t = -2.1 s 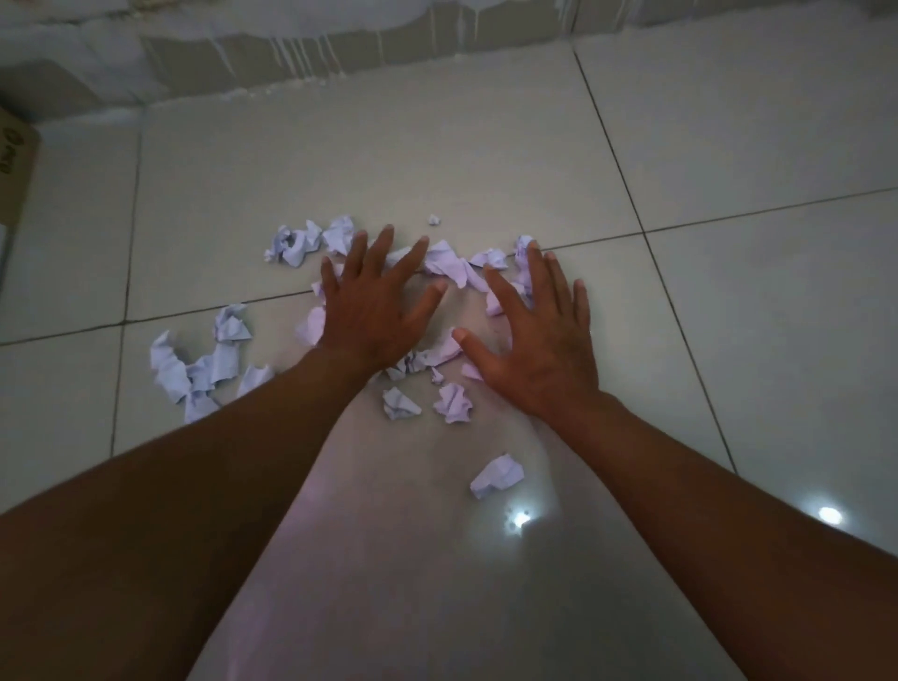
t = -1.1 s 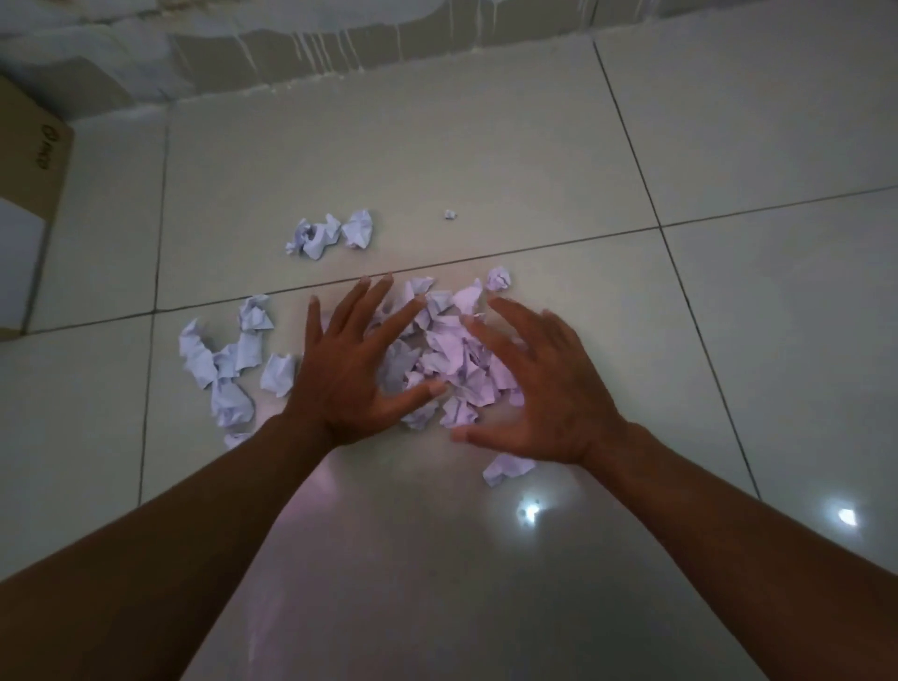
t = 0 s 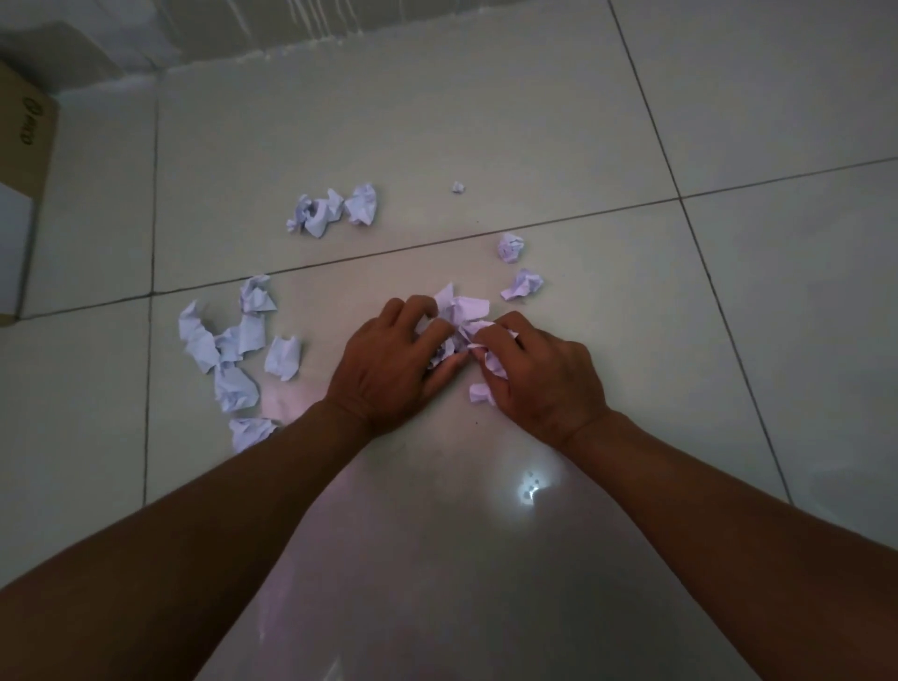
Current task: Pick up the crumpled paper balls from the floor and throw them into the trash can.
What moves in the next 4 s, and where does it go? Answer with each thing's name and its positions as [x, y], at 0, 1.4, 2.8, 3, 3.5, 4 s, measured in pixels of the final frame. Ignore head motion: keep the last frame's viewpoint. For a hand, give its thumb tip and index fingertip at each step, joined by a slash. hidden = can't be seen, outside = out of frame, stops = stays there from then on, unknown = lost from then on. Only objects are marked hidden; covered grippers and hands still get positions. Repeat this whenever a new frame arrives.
handful of crumpled paper balls: [432, 337] hidden hidden hidden hidden outside
handful of crumpled paper balls: [491, 351] hidden hidden hidden hidden outside

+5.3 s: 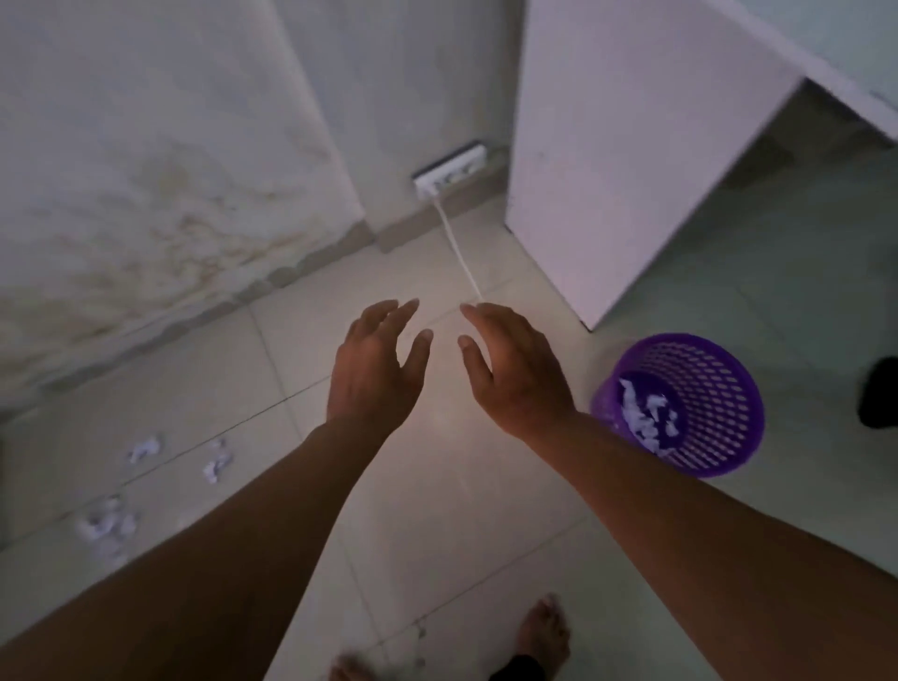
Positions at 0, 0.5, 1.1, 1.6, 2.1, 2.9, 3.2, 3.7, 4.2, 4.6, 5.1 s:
handful of crumpled paper balls: [108, 525] [108, 525] [108, 525] [108, 525] [108, 525] [108, 525] [108, 525] [108, 525] [122, 523] [119, 525] [134, 521]
handful of crumpled paper balls: [143, 451] [143, 451] [143, 451] [143, 451] [143, 451] [158, 450] [176, 462] [183, 471] [153, 496] [149, 506] [149, 513]
left hand: [427, 333]/[413, 300] outside outside outside [116, 508]/[112, 493] [148, 456]/[145, 441] [157, 468]/[162, 455] [158, 485]/[159, 469] [116, 518]/[97, 503] [120, 537]/[97, 513] [131, 534]/[111, 510]
right hand: [466, 338]/[467, 309] outside outside outside [147, 490]/[155, 471] [172, 444]/[177, 426] [165, 458]/[168, 446] [166, 504]/[178, 461] [140, 526]/[143, 487] [134, 532]/[134, 490] [132, 532]/[130, 507]

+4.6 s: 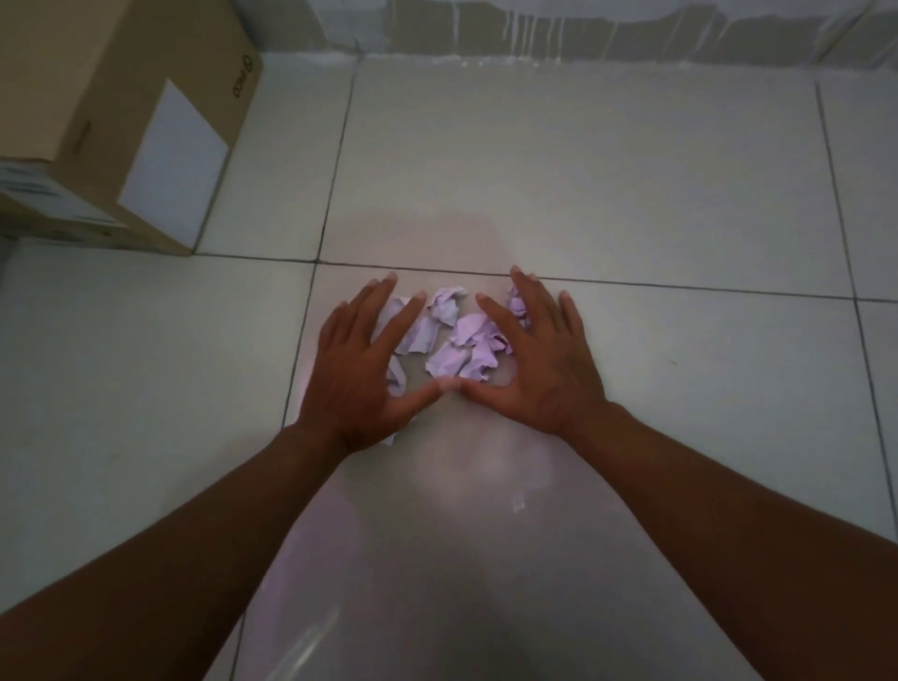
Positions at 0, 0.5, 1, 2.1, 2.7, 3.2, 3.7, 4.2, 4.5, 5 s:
handful of crumpled paper balls: [404, 340] [419, 347] [444, 333] [396, 319] [625, 288] hidden hidden hidden hidden hidden
handful of crumpled paper balls: [480, 341] [467, 353] [477, 352] [570, 336] outside hidden hidden hidden hidden hidden
left hand: [445, 375]/[416, 296] [446, 378]/[424, 304] [453, 343]/[453, 317] [427, 291]/[411, 337] outside/[852, 223] unknown
right hand: [459, 378]/[486, 293] [449, 375]/[455, 321] [470, 348]/[475, 346] [546, 308]/[583, 357] outside unknown

